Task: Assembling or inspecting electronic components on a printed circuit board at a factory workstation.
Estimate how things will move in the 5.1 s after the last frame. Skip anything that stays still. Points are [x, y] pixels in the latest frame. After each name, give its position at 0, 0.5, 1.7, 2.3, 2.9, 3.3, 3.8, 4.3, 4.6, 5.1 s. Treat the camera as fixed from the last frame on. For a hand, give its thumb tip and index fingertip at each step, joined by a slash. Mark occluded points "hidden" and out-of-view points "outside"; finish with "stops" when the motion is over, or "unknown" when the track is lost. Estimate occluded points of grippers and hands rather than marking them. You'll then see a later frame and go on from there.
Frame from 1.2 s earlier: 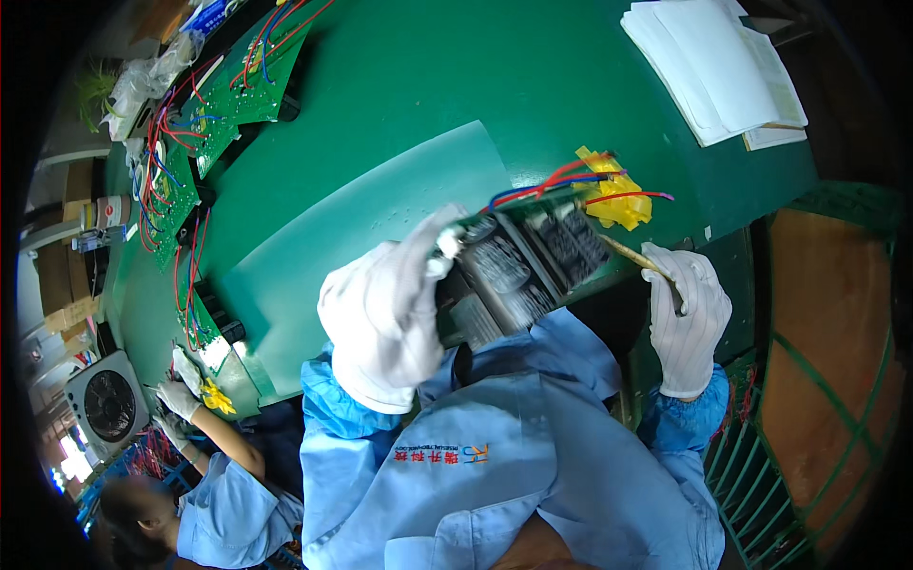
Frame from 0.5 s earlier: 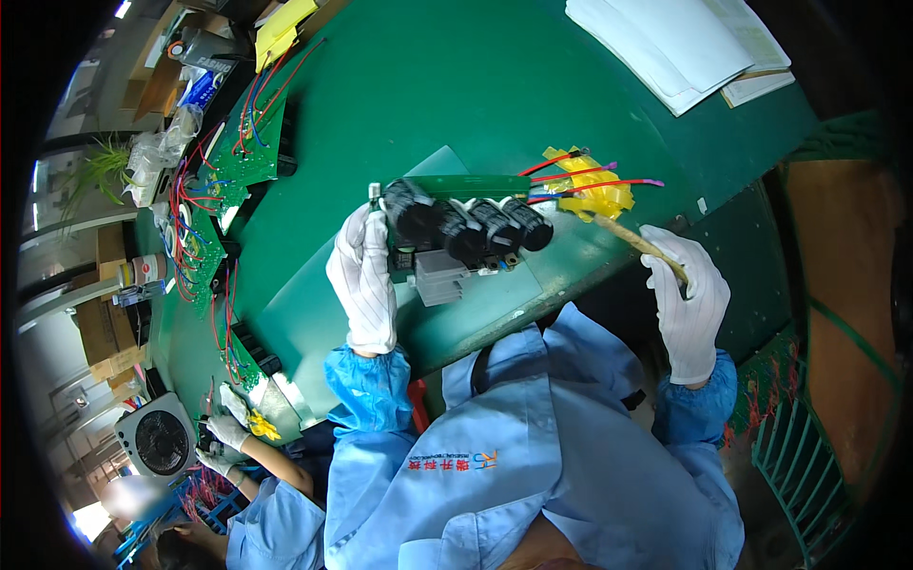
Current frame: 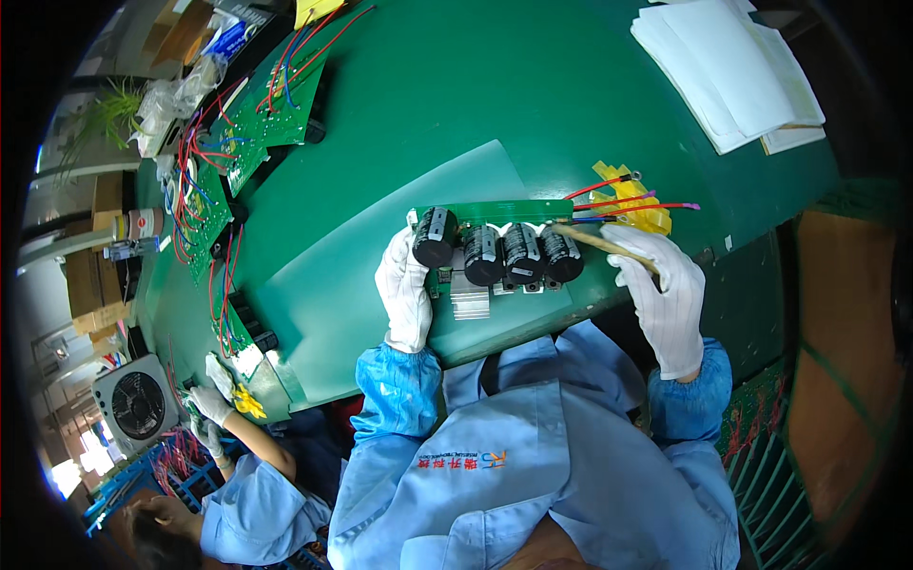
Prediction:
green circuit board with black capacitors and wires: [494, 251] [498, 253] [517, 249] [522, 269] [490, 252] [369, 244] [393, 210] [356, 219] [358, 220] [348, 227]
tape-wrapped blade tool: [602, 245] [508, 226] [618, 170] [631, 207] [611, 214] [721, 174] [663, 189] [667, 205] [644, 181] [729, 191]
left hand: [423, 246]/[419, 226] [430, 242]/[431, 227] [438, 241]/[447, 226] [445, 249]/[462, 222] [415, 250]/[419, 224] [359, 266]/[359, 244] [404, 252]/[391, 240] [407, 261]/[380, 241] [413, 258]/[380, 242] [388, 251]/[368, 237]
right hand: [621, 259]/[615, 238] [575, 229]/[536, 204] [632, 202]/[624, 182] [642, 247]/[630, 230] [628, 231]/[621, 203] [722, 206]/[704, 185] [672, 234]/[663, 194] [607, 228]/[627, 202] [586, 194]/[617, 166] [673, 204]/[692, 185]

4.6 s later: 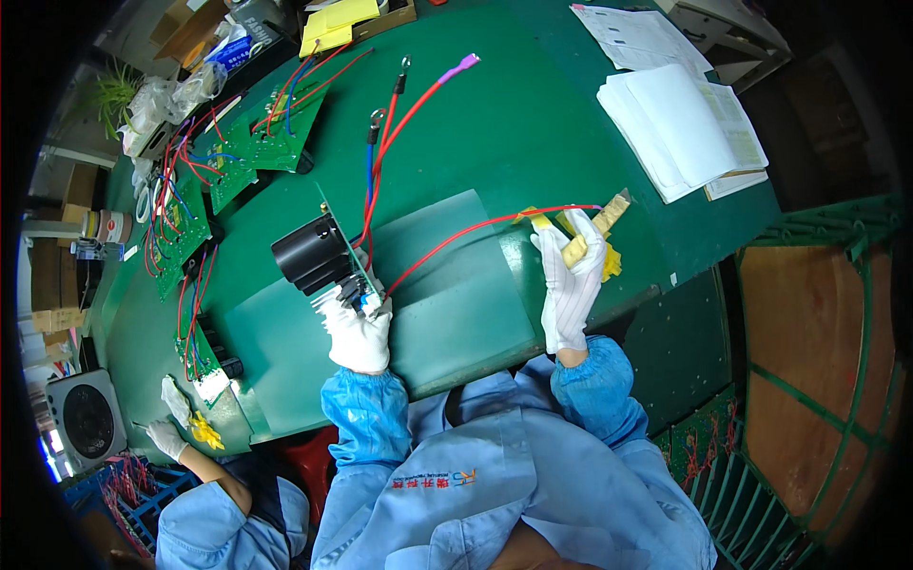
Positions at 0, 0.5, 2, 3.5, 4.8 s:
green circuit board with black capacitors and wires: [331, 256] [325, 261] [361, 259] [411, 261] [427, 251]
tape-wrapped blade tool: [598, 228] [671, 233] [596, 180] [558, 255] [509, 183]
left hand: [381, 297]/[351, 280] [362, 287]/[344, 272] [296, 281]/[301, 266] [355, 272]/[351, 247] [359, 272]/[355, 248]
right hand: [548, 240]/[574, 216] [622, 247]/[639, 230] [580, 233]/[568, 209] [542, 282]/[522, 262] [500, 226]/[489, 194]

